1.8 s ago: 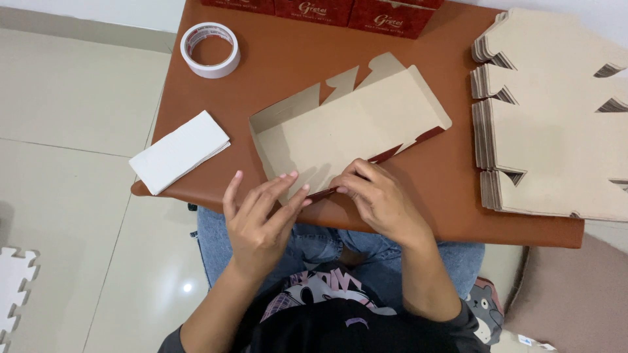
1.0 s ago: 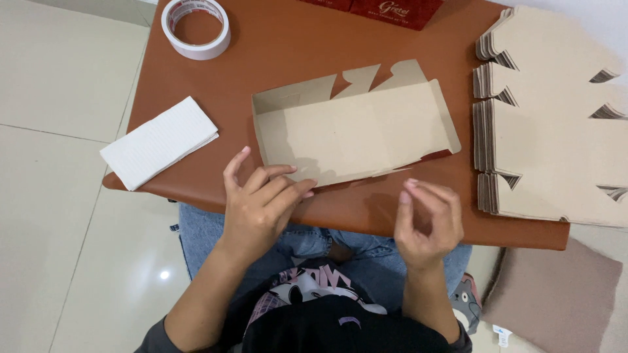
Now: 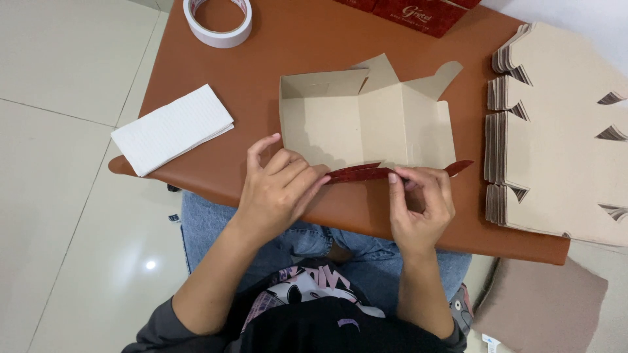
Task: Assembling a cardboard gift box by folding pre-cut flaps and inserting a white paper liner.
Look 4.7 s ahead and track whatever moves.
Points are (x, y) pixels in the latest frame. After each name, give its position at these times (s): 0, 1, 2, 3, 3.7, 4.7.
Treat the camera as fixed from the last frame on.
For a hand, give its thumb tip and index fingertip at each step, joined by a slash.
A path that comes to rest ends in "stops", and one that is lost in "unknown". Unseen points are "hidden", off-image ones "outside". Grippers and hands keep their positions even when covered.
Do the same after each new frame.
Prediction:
red gift box with floral kraft lid: (363, 126) (367, 128) (371, 130) (371, 127) (366, 117) (395, 134)
left hand: (325, 175)/(325, 170) (320, 174)/(328, 171) (327, 180)/(336, 180) (339, 172)/(336, 178) (331, 179)/(336, 177) (375, 207)/(369, 190)
right hand: (394, 172)/(397, 170) (390, 179)/(389, 179) (387, 182)/(391, 183) (370, 176)/(366, 168) (366, 175)/(360, 168) (410, 196)/(404, 198)

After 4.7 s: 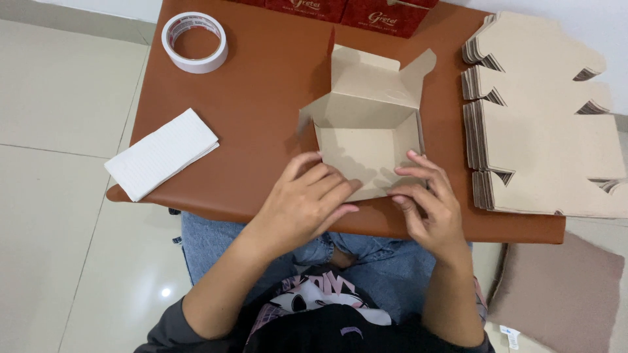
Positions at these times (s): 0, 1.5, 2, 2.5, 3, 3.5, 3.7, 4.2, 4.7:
red gift box with floral kraft lid: (369, 132) (375, 136) (373, 136) (373, 136) (376, 137) (375, 137) (374, 136) (378, 148) (382, 149)
left hand: (358, 205)/(350, 189) (359, 178)/(354, 175) (355, 175)/(354, 172) (365, 183)/(370, 180) (363, 180)/(368, 181) (368, 183)/(370, 185) (372, 182)/(377, 179) (337, 166)/(349, 164) (343, 205)/(352, 187)
right hand: (393, 191)/(389, 193) (390, 193)/(392, 193) (388, 196)/(389, 194) (390, 194)/(392, 192) (387, 197)/(388, 196) (386, 195)/(387, 194) (387, 195)/(389, 191) (380, 224)/(400, 180) (396, 211)/(399, 192)

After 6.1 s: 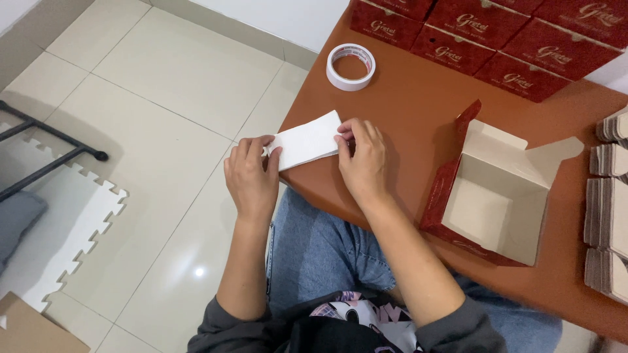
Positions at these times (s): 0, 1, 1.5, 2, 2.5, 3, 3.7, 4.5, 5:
red gift box with floral kraft lid: (496, 196) (496, 196) (496, 196) (496, 196) (496, 196) (496, 196) (505, 197) (522, 216) (521, 226)
white paper liner: (305, 141) (320, 152) (440, 193) (494, 220) (477, 222) (480, 223) (480, 223) (480, 223) hidden
left hand: (278, 150)/(272, 141) (299, 153)/(298, 143) (383, 185)/(378, 150) (453, 198)/(484, 188) (436, 200)/(439, 199) (457, 154)/(435, 161) (452, 172)/(457, 155) (474, 203)/(488, 154) (454, 196)/(491, 177)
right hand: (336, 140)/(340, 134) (346, 156)/(344, 153) (479, 220)/(483, 218) (510, 234)/(507, 233) (490, 226)/(501, 233) (578, 197)/(563, 192) (551, 211)/(561, 192) (570, 232)/(571, 209) (541, 257)/(566, 221)

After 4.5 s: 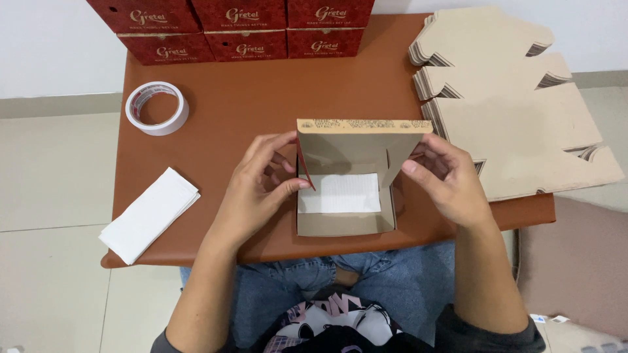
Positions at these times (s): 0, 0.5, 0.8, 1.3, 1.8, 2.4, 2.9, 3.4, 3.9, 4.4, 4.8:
red gift box with floral kraft lid: (353, 175) (353, 187) (352, 188) (351, 192) (347, 195) (345, 194) (345, 193) (347, 194) (344, 193) (341, 190) (345, 163)
left hand: (310, 184)/(297, 133) (289, 187)/(308, 154) (298, 214)/(307, 169) (298, 227)/(317, 183) (326, 253)/(320, 211) (323, 241)/(320, 226) (320, 239)/(321, 228) (319, 239)/(320, 229) (320, 237)/(321, 230) (320, 232)/(323, 226) (316, 212)/(270, 175)
right hand: (404, 164)/(401, 140) (393, 199)/(392, 158) (397, 203)/(388, 171) (406, 212)/(387, 175) (387, 234)/(385, 198) (384, 230)/(381, 206) (384, 228)/(381, 212) (390, 229)/(387, 215) (381, 228)/(374, 218) (379, 226)/(370, 213) (390, 215)/(381, 187)

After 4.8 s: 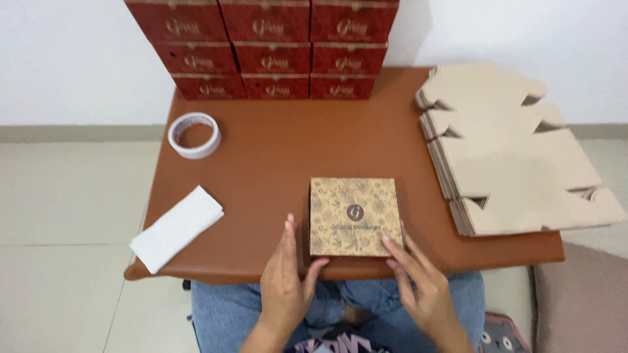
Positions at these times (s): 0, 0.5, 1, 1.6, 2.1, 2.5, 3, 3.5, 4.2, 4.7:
red gift box with floral kraft lid: (354, 217) (392, 94) outside outside outside hidden hidden hidden hidden hidden
flat die-cut cardboard box blank, red and kraft: (504, 149) (504, 149) (504, 149) (504, 149) (504, 149) (504, 149) (504, 149) (504, 149) (509, 165) (379, 229)
left hand: (326, 261)/(288, 224) (338, 136)/(327, 98) outside outside (340, 221)/(330, 201) (349, 236)/(345, 206) (350, 236)/(345, 203) (352, 236)/(344, 199) (350, 235)/(340, 196) (331, 281)/(355, 265)
right hand: (396, 269)/(388, 240) (428, 152)/(439, 109) outside outside (367, 238)/(370, 198) (369, 241)/(374, 206) (446, 225)/(456, 199) (469, 233)/(487, 212) (489, 234)/(478, 222) (359, 326)/(351, 312)

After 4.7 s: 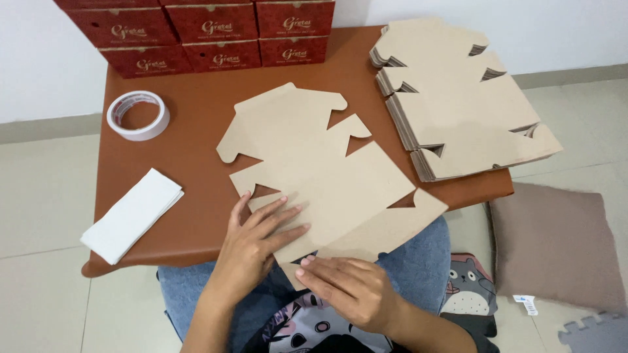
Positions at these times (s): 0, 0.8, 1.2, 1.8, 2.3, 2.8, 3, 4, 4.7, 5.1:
flat die-cut cardboard box blank, red and kraft: (319, 186) (230, 147) (242, 124) (244, 119) (243, 120) (259, 131) (260, 132) (247, 168) (247, 160) (261, 179)
left hand: (285, 247)/(308, 229) (289, 260)/(298, 222) (292, 244)/(285, 206) (287, 231)/(276, 193) (256, 226)/(236, 190) (298, 239)/(275, 186) (287, 261)/(266, 195) (235, 211)/(204, 178) (281, 202)/(271, 168) (264, 196)/(221, 150)
right hand: (311, 286)/(301, 273) (310, 196)/(304, 172) (274, 260)/(283, 209) (314, 225)/(326, 188) (338, 207)/(348, 173) (312, 225)/(313, 179) (314, 240)/(320, 187) (341, 191)/(356, 151) (294, 203)/(294, 166) (317, 189)/(336, 145)

